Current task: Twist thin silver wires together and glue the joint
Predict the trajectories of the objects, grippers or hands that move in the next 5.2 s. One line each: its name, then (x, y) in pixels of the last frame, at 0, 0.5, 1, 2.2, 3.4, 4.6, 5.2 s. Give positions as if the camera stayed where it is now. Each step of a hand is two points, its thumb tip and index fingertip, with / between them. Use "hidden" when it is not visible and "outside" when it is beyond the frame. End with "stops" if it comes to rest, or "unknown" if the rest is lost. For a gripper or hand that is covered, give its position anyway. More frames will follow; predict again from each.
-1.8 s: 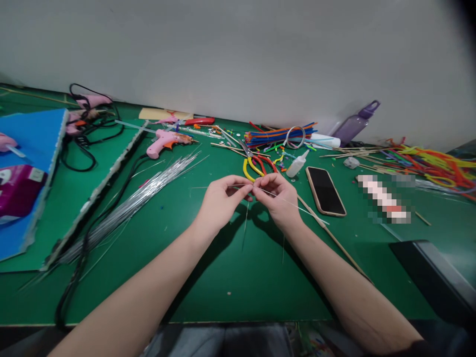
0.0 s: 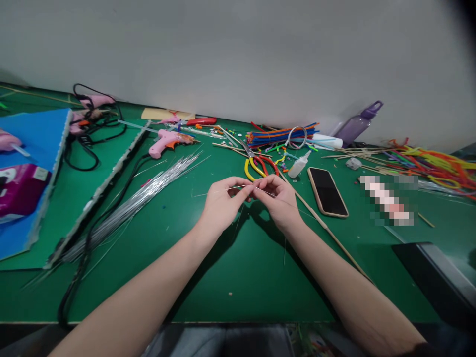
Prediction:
twisted thin silver wires: (250, 185) (234, 172) (232, 176) (241, 186) (247, 197) stops
small white glue bottle: (298, 166) (298, 166) (298, 166) (300, 158) (273, 186) (271, 196) (273, 187)
left hand: (258, 187)/(255, 187) (238, 168)/(235, 169) (236, 173)/(233, 175) (245, 184)/(242, 188) (245, 195)/(246, 205) (244, 194)/(245, 204) (248, 194)/(249, 199)
right hand: (252, 189)/(262, 189) (245, 200)/(245, 197) (303, 167)/(302, 163) (297, 173)/(306, 159) (260, 193)/(265, 186) (262, 205)/(257, 195) (262, 195)/(262, 185)

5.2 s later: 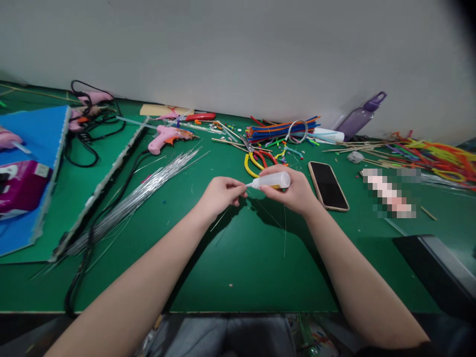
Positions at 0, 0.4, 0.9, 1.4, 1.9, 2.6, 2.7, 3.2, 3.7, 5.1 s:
twisted thin silver wires: (245, 188) (246, 190) (244, 186) (244, 182) (245, 185) (247, 185) (247, 185) (247, 184) (244, 182) (247, 179)
small white glue bottle: (272, 180) (272, 181) (275, 181) (281, 174) (274, 175) (275, 176) (275, 176) (278, 171) (279, 167) (280, 167)
left hand: (247, 188)/(248, 193) (247, 187)/(248, 192) (245, 184)/(246, 187) (248, 181)/(246, 182) (246, 185)/(247, 183) (247, 185)/(248, 184) (246, 185)/(248, 184) (247, 185)/(248, 183) (243, 180)/(244, 177) (246, 183)/(247, 179)
right hand: (261, 189)/(261, 178) (261, 189)/(261, 179) (263, 187)/(263, 178) (269, 178)/(272, 171) (262, 181)/(272, 175) (264, 177)/(271, 175) (264, 178)/(271, 177) (268, 174)/(272, 170) (272, 171)/(276, 162) (273, 170)/(278, 164)

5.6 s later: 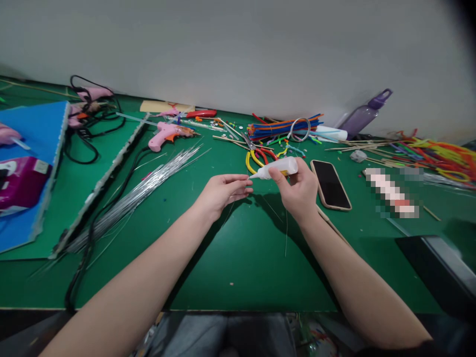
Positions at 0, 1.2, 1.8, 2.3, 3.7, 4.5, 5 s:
twisted thin silver wires: (248, 179) (249, 180) (248, 181) (249, 181) (244, 156) (248, 169) (250, 169)
small white glue bottle: (278, 169) (279, 168) (277, 170) (276, 171) (318, 151) (293, 167) (293, 170)
left hand: (248, 182)/(249, 179) (250, 183)/(250, 180) (250, 182)/(251, 180) (251, 182)/(251, 180) (244, 161)/(244, 156) (250, 173)/(245, 169) (252, 170)/(254, 170)
right hand: (270, 170)/(276, 169) (273, 168)/(278, 168) (269, 171)/(275, 172) (269, 171)/(275, 173) (323, 149)/(318, 146) (281, 171)/(293, 159) (281, 172)/(290, 165)

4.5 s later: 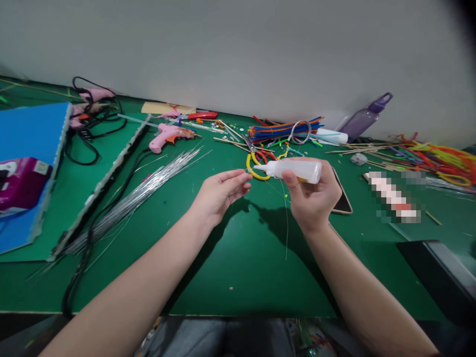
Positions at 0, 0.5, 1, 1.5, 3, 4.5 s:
left hand: (251, 176)/(246, 172) (254, 173)/(255, 173) (257, 178)/(257, 174) (254, 175)/(253, 170) (253, 175)/(255, 169) (252, 171)/(251, 166)
right hand: (282, 175)/(295, 163) (282, 176)/(292, 169) (276, 177)/(287, 173) (280, 177)/(294, 165) stops

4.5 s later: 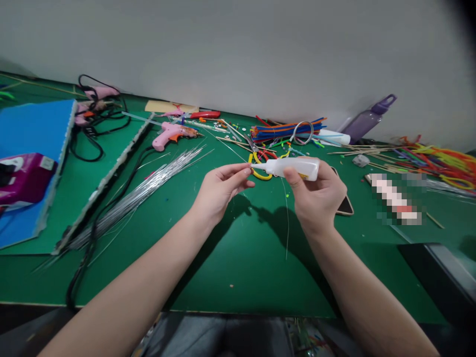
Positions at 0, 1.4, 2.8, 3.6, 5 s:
twisted thin silver wires: (251, 167) (250, 167) (247, 162) (250, 165) (255, 185)
small white glue bottle: (293, 168) (287, 175) (276, 187) (296, 160) (307, 156)
left hand: (254, 170)/(253, 165) (254, 171)/(253, 165) (252, 165)/(249, 161) (253, 168)/(253, 168) (252, 186)/(258, 191)
right hand: (285, 171)/(294, 165) (275, 180)/(287, 171) (265, 191)/(275, 180) (299, 156)/(294, 156) (312, 152)/(307, 156)

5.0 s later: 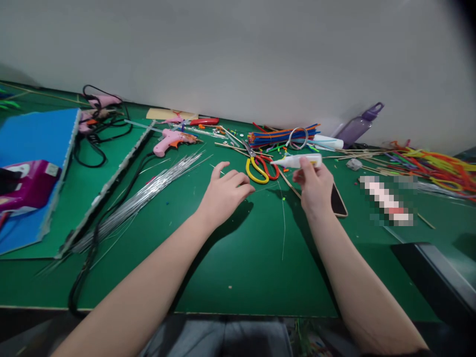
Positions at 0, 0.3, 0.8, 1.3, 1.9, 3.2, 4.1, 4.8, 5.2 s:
twisted thin silver wires: (251, 188) (255, 199) (255, 200) (254, 198) (256, 199) (252, 204) stops
small white glue bottle: (300, 161) (280, 173) (279, 175) (277, 177) (274, 177) (257, 181) (256, 184) (259, 177) (257, 179)
left hand: (249, 190)/(255, 195) (251, 202)/(252, 209) (250, 202)/(251, 208) (251, 202)/(248, 205) (256, 201)/(254, 195) (257, 188)/(257, 180) (252, 187)/(255, 183) (258, 183)/(260, 178) (260, 189)/(259, 170)
right hand: (304, 157)/(301, 161) (277, 171)/(280, 171) (274, 175)/(279, 171) (272, 175)/(278, 173) (269, 178)/(272, 172) (258, 188)/(257, 177) (259, 188)/(256, 182) (262, 183)/(264, 175) (256, 194)/(255, 173)

